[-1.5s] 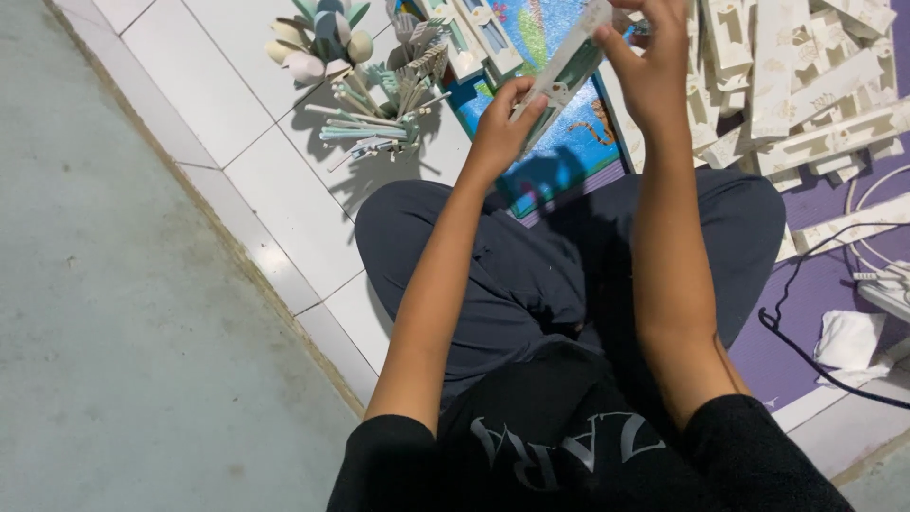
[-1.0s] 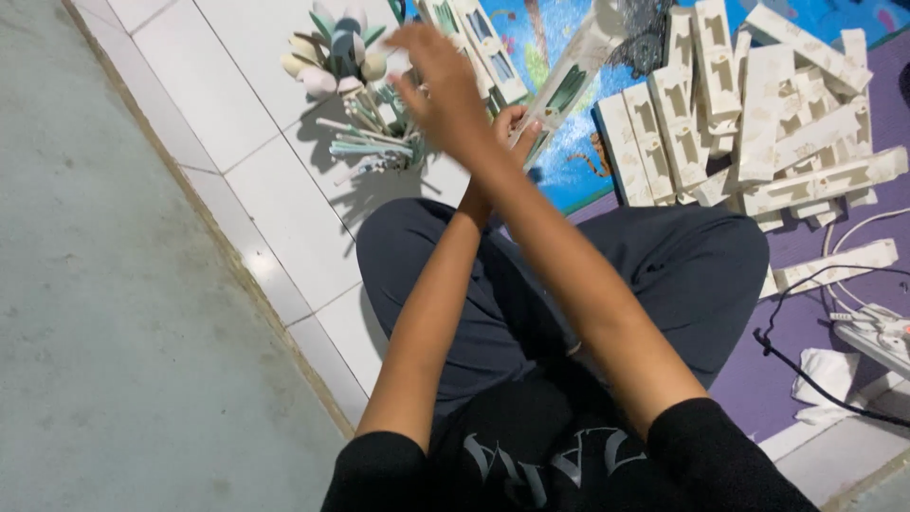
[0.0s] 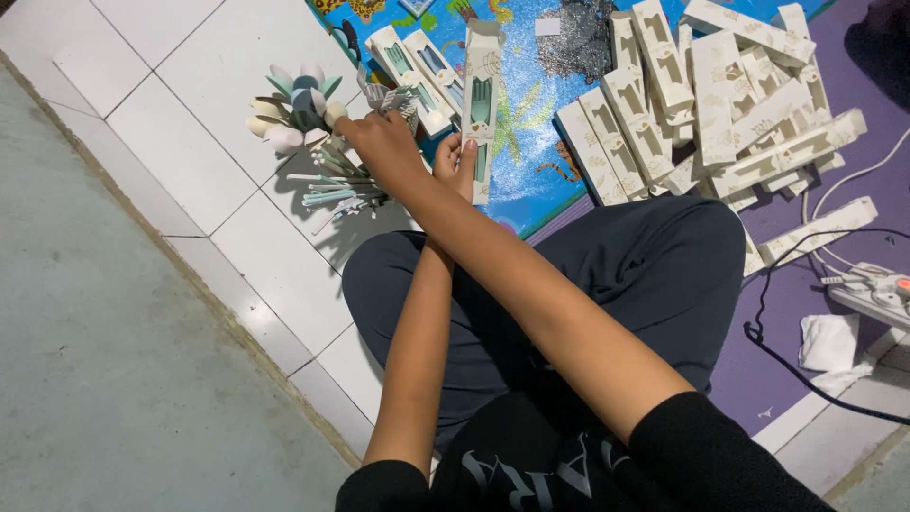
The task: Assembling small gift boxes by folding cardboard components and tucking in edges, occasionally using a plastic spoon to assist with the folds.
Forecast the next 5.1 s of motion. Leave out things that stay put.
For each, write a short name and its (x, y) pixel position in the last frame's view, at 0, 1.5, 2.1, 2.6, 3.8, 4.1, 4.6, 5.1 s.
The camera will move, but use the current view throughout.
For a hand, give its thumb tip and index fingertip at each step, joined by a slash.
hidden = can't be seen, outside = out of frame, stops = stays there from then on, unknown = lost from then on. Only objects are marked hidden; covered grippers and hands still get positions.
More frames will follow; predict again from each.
white windowed cutlery box: (479, 117) (482, 122) (520, 116) (501, 112) (447, 116) (446, 116) (459, 124) (468, 116)
mint green chopstick: hidden hidden (372, 145) (645, 120) (630, 163) (642, 154) stops
left hand: (470, 142)/(463, 135) (471, 147)/(462, 141) (469, 161)/(477, 152) (480, 156)/(471, 132) (441, 134)/(438, 107) (441, 140)/(439, 111) (448, 145)/(447, 118) (455, 143)/(453, 116)
right hand: (365, 135)/(341, 127) (350, 137)/(345, 137) (408, 126)/(398, 115) (699, 145)/(716, 136) (668, 139)/(679, 133) (680, 138)/(690, 129) (683, 142)/(692, 133) (684, 143)/(695, 135)

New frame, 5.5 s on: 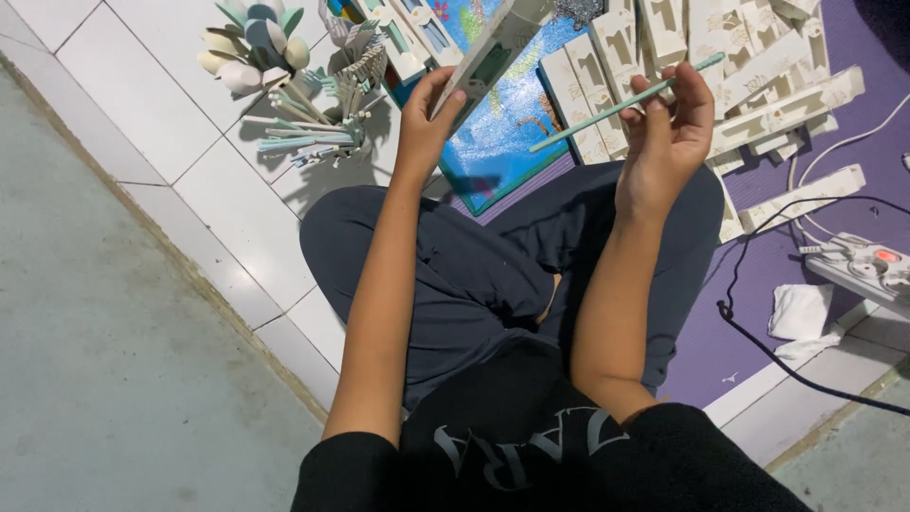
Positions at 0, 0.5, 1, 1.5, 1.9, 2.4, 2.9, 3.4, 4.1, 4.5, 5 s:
white windowed cutlery box: (489, 63) (497, 70) (496, 72) (506, 76) (511, 74) (511, 79) (523, 112) (531, 119) (537, 121) (541, 121) (544, 117)
mint green chopstick: (627, 102) (664, 133) (618, 71) (679, 76) (707, 74) (715, 89) (707, 99) (694, 102) (653, 102) (636, 100) (614, 95)
left hand: (460, 96)/(457, 71) (466, 101)/(467, 77) (470, 100)/(467, 78) (473, 105)/(473, 81) (473, 107)/(474, 85) (476, 111)/(477, 88) (493, 129)/(498, 106) (495, 133)/(501, 112) (502, 133)/(508, 113) stops
right hand: (656, 98)/(682, 67) (607, 104)/(583, 106) (600, 113)/(577, 106) (662, 101)/(651, 80) (670, 94)/(683, 75) (681, 93)/(705, 79) (689, 97)/(708, 88) (683, 101)/(695, 92) (631, 104)/(647, 95) (636, 104)/(647, 91) (625, 99)/(628, 86)

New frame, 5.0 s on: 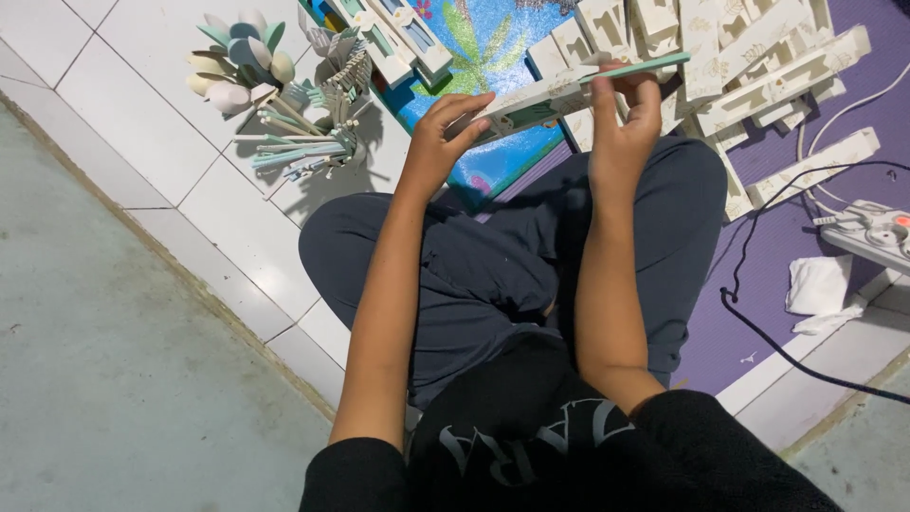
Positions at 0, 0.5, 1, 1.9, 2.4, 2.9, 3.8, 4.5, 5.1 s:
white windowed cutlery box: (528, 107) (530, 105) (521, 114) (518, 112) (521, 112) (523, 112) (523, 112) (518, 98) (426, 36)
mint green chopstick: (593, 77) (591, 77) (562, 96) hidden hidden hidden hidden hidden hidden
left hand: (489, 128)/(492, 99) (487, 125)/(491, 100) (479, 129)/(487, 102) (479, 124)/(487, 98) (480, 125)/(488, 99) (482, 127)/(488, 101) (481, 126)/(488, 101) (482, 123)/(484, 89) (432, 82)/(407, 55)
right hand: (605, 80)/(608, 66) (629, 75)/(659, 58) (619, 83)/(640, 65) (581, 87)/(613, 81) (583, 88)/(593, 94) (584, 93)/(599, 85) (584, 92)/(586, 89) (557, 96)/(568, 69) (450, 96)/(457, 47)

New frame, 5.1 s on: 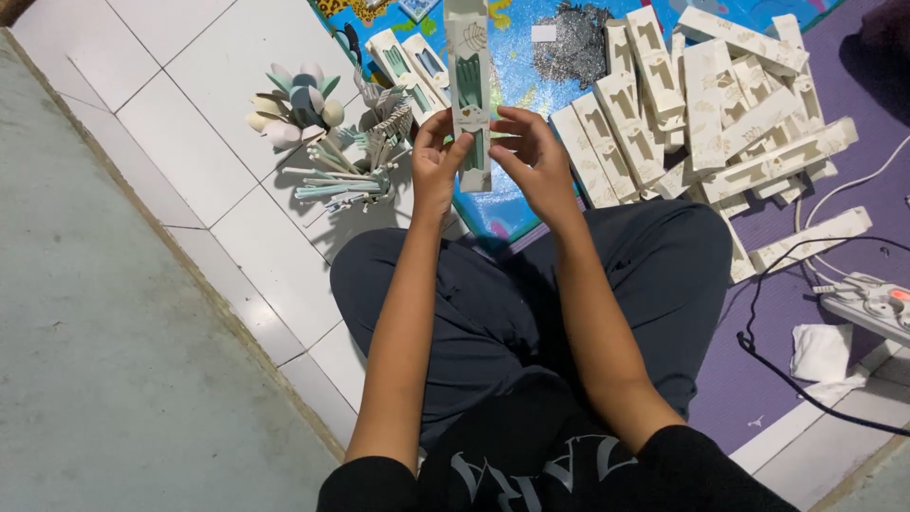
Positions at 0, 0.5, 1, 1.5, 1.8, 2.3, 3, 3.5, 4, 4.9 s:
white windowed cutlery box: (471, 97) (508, 95) (500, 116) (520, 130) (510, 148) (512, 159) (509, 162) stops
left hand: (471, 135)/(452, 111) (479, 139)/(479, 118) (483, 137)/(476, 106) (502, 153)/(498, 114) (498, 144)/(491, 116) (503, 154)/(496, 123) (505, 159)/(496, 125) (509, 155)/(492, 117) (503, 151)/(496, 116) (506, 151)/(507, 125)
right hand: (490, 147)/(500, 107) (516, 141)/(528, 102) (514, 161)/(517, 128) (533, 133)/(542, 95) (519, 144)/(525, 112) (520, 152)/(527, 120) (517, 154)/(526, 121) (522, 146)/(539, 110) (521, 142)/(524, 113) (521, 148)/(512, 124)

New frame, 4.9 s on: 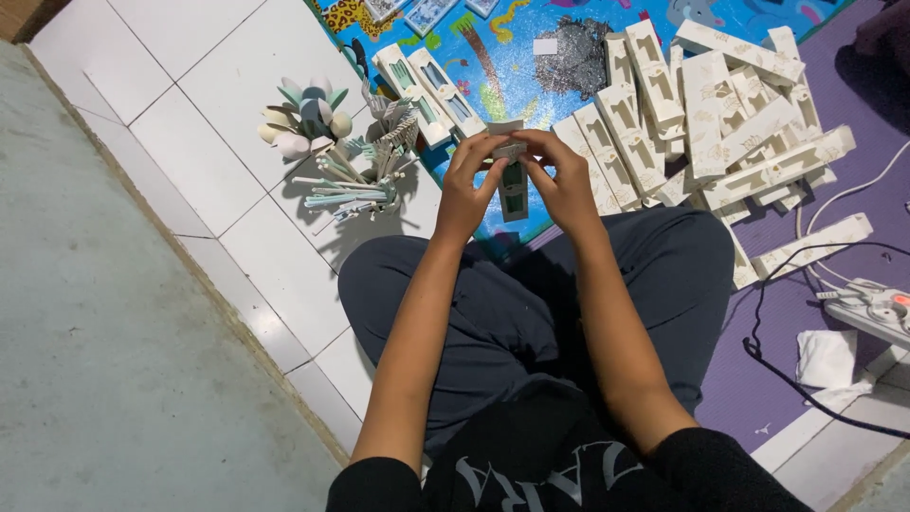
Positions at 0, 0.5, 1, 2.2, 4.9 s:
white windowed cutlery box: (512, 175) (510, 174) (508, 179) (520, 115) (525, 121)
left hand: (506, 159)/(507, 134) (506, 160)/(506, 138) (507, 163)/(503, 142) (509, 153)/(496, 117) (498, 157)/(496, 120)
right hand: (521, 156)/(512, 133) (525, 155)/(515, 134) (530, 157)/(526, 138) (551, 111)/(563, 88) (574, 92)/(582, 83)

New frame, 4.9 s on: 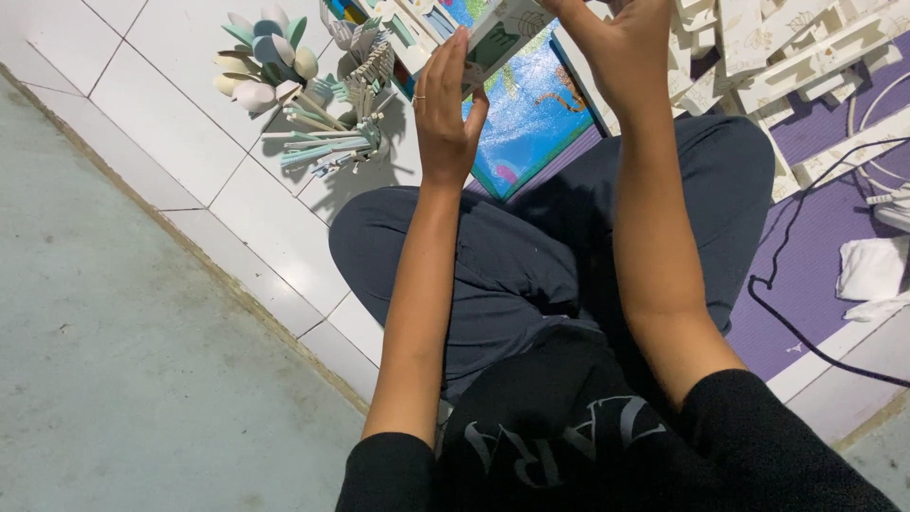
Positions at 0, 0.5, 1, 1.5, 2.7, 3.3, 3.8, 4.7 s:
left hand: (478, 87)/(464, 42) (476, 89)/(467, 41) (475, 88)/(471, 42) (474, 89)/(471, 42) (476, 90)/(473, 41) (483, 95)/(480, 43) (485, 98)/(482, 45) (489, 102)/(483, 47)
right hand: outside outside outside outside outside (570, 8)/outside (566, 9)/outside (572, 19)/(571, 4)

